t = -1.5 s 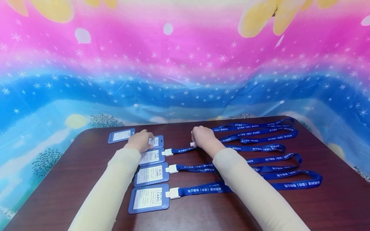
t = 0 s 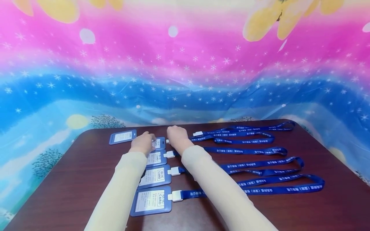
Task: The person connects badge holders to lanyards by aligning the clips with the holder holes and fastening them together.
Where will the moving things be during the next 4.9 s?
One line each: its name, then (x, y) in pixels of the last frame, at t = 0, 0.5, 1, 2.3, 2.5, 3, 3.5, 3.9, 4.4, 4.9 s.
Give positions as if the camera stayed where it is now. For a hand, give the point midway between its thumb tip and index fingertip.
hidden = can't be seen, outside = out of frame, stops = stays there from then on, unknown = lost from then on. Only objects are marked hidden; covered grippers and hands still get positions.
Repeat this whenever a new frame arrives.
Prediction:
left hand: (156, 145) (156, 145) (156, 144) (156, 144) (157, 144) (157, 144) (149, 142) (140, 140) (135, 137) (128, 135)
right hand: (170, 140) (168, 138) (167, 140) (168, 142) (168, 143) (167, 142) (185, 131) (197, 133) (199, 135) (198, 132)

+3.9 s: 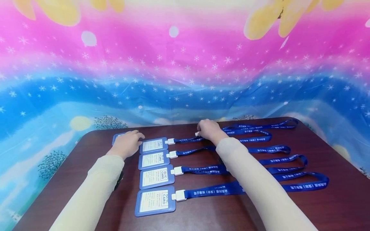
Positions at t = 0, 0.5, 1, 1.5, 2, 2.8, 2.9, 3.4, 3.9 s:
blue badge holder: (124, 137) (126, 136) (126, 136) (133, 135) (142, 134) (156, 132) stops
blue lanyard with white clip: (249, 128) (249, 127) (248, 127) (248, 127) (248, 128) (248, 126) (248, 126) (248, 126) (242, 128)
left hand: (143, 141) (138, 138) (131, 135) (137, 134) (145, 134) (159, 132) stops
right hand: (199, 132) (201, 134) (200, 131) (199, 131) (198, 132) (199, 131) (199, 131) (201, 134) (191, 132)

